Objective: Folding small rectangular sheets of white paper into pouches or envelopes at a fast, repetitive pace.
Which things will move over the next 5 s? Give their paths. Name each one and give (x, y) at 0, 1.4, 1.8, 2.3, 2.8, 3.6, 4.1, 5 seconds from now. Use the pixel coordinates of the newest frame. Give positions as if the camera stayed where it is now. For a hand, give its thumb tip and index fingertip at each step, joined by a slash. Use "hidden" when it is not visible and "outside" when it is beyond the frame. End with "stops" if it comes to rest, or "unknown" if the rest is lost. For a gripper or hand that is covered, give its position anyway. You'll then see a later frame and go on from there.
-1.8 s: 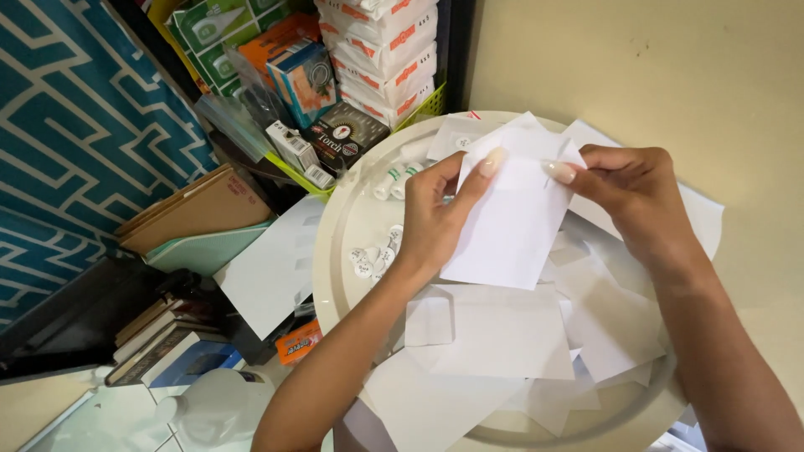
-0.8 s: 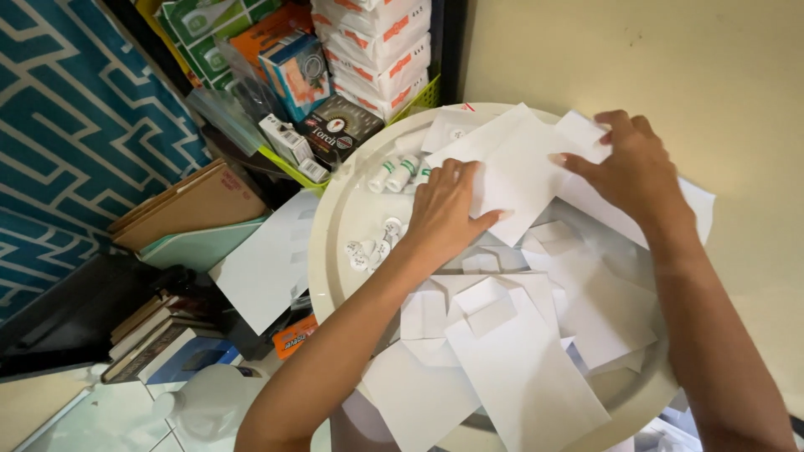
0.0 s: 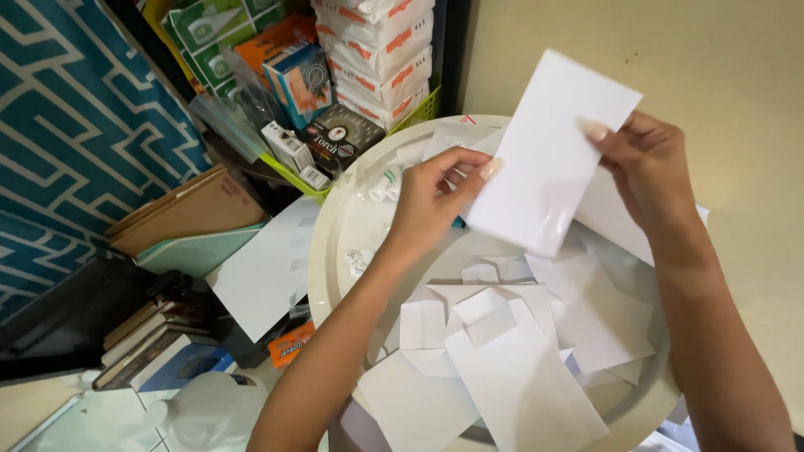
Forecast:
white folded paper sheet: (553, 153) (527, 246) (505, 214) (503, 216) (504, 234) (507, 230) (495, 234) (495, 235)
left hand: (489, 169)/(493, 168) (469, 174)/(490, 162) (484, 168)/(483, 167) (502, 175)/(501, 165) (513, 183)/(509, 181) (509, 186)/(503, 182) (506, 189)/(503, 195) (507, 190)/(502, 198)
right hand: (587, 129)/(582, 110) (572, 177)/(564, 156) (568, 170)/(554, 170) (549, 173)/(541, 163) (539, 184)/(534, 177) (543, 178)/(537, 184) (541, 180)/(534, 195) (538, 196)/(537, 195)

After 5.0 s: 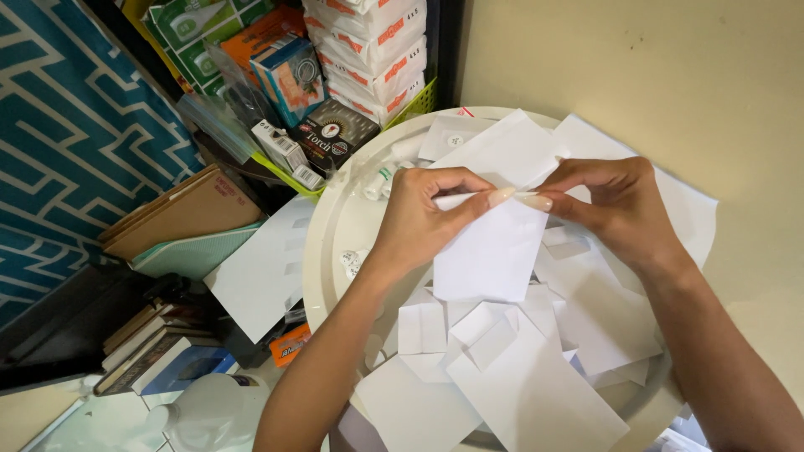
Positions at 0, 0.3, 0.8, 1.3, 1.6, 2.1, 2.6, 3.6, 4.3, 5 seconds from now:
white folded paper sheet: (490, 246) (486, 247) (496, 239) (494, 232) (509, 218) (506, 225) (499, 231) (515, 237) (508, 248) (513, 238)
left hand: (503, 195)/(499, 203) (500, 192)/(497, 199) (485, 180)/(478, 192) (479, 176)/(469, 185) (460, 165)/(463, 140) (476, 163)/(472, 186) (493, 178)/(494, 183) (509, 196)/(504, 200) (494, 214)/(497, 225) (514, 211)/(500, 217)
right hand: (537, 199)/(536, 198) (542, 182)/(519, 193) (544, 187)/(541, 191) (539, 182)/(540, 183) (551, 170)/(557, 183) (555, 168)/(538, 170) (548, 185)/(539, 187) (537, 175)/(529, 189) (523, 195)/(519, 202) (536, 183)/(529, 199)

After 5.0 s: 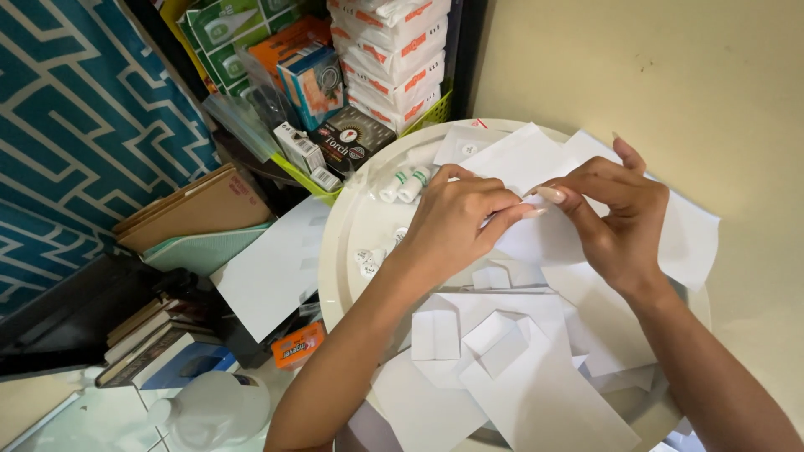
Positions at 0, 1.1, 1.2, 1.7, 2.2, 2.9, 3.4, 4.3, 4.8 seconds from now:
white folded paper sheet: (528, 236) (545, 234) (551, 234) (555, 202) (541, 206) (493, 218) (489, 227) (507, 238) (508, 244)
left hand: (531, 209)/(516, 216) (499, 174)/(492, 199) (490, 169)/(496, 199) (515, 187)/(515, 197) (500, 176)/(508, 190) (481, 165)/(475, 162) (491, 172)/(479, 170) (515, 189)/(520, 189) (519, 191)/(520, 186)
right hand: (552, 184)/(544, 199) (594, 161)/(590, 179) (601, 156)/(591, 169) (685, 129)/(672, 111) (620, 163)/(611, 152) (547, 207)/(551, 199) (536, 208)/(541, 207) (530, 216)/(530, 201) (529, 208)/(526, 209)

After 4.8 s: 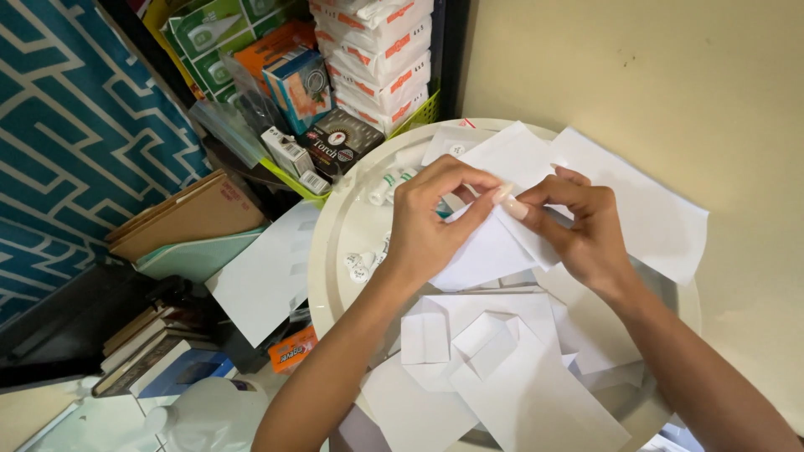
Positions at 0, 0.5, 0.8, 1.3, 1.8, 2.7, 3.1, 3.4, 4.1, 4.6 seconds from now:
white folded paper sheet: (491, 246) (481, 220) (476, 209) (487, 235) (479, 231) (516, 158) (503, 176) (525, 171) (512, 153) (496, 145)
left hand: (499, 192)/(500, 187) (468, 177)/(475, 178) (449, 156)/(449, 159) (490, 180)/(487, 178) (482, 179)/(475, 158) (425, 181)/(452, 210) (470, 189)/(480, 188) (500, 202)/(501, 207) (497, 203)/(454, 216) (521, 212)/(521, 175)
right hand: (512, 208)/(509, 209) (509, 209)/(514, 205) (523, 203)/(529, 199) (500, 218)/(496, 212) (519, 214)/(516, 217) (592, 152)/(573, 149) (567, 191)/(565, 189) (529, 225)/(538, 216) (542, 246)/(555, 214) (542, 236)/(546, 222)

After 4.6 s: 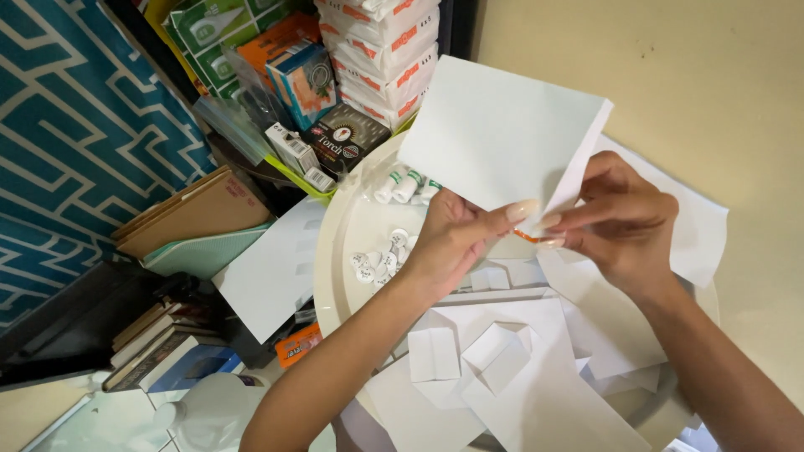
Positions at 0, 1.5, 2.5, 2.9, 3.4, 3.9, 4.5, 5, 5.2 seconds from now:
white folded paper sheet: (502, 141) (483, 138) (485, 144) (491, 145) (493, 145) (488, 143) (494, 143) (501, 156) (512, 160)
left hand: (528, 211)/(529, 172) (527, 199)/(521, 178) (536, 204)/(527, 185) (535, 205)/(527, 190) (526, 207)/(523, 200) (531, 205)/(524, 192) (528, 207)/(521, 196) (540, 218)/(528, 184) (547, 230)/(541, 203)
right hand: (549, 234)/(554, 220) (550, 194)/(552, 200) (552, 194)/(549, 195) (565, 185)/(559, 199) (544, 209)/(552, 207) (559, 193)/(558, 207) (547, 217)/(549, 220) (613, 159)/(588, 166) (639, 150)/(636, 159)

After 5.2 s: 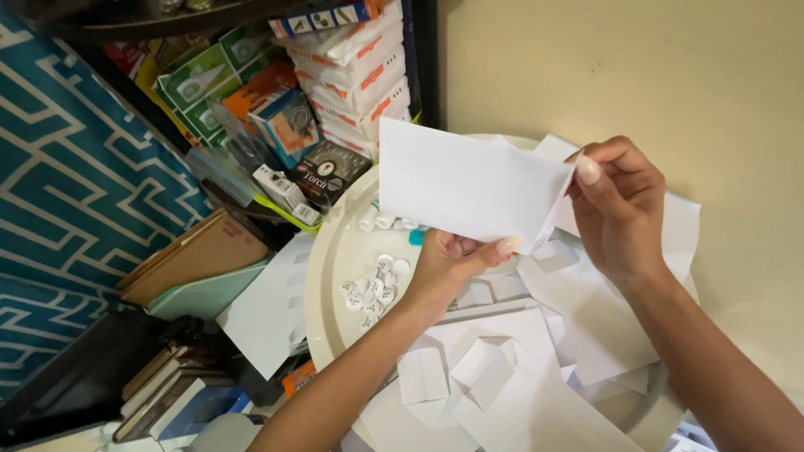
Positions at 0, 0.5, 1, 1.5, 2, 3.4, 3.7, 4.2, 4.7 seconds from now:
white folded paper sheet: (472, 183) (510, 230) (495, 262) (490, 264) (479, 283) (478, 284) (483, 304) (482, 246) (475, 245)
left hand: (512, 246)/(506, 221) (492, 234)/(468, 191) (478, 233)/(488, 240) (473, 230)/(483, 238) (476, 229)/(483, 243) (488, 247)/(475, 258) (496, 263)/(481, 272) (474, 227)/(472, 211) (447, 220)/(460, 224)
right hand: (585, 165)/(584, 173) (554, 191)/(561, 174) (543, 237)/(528, 225) (519, 232)/(515, 230) (514, 252)/(511, 254) (498, 262)/(498, 271) (504, 279)/(510, 283) (508, 219)/(503, 200) (490, 242)/(499, 218)

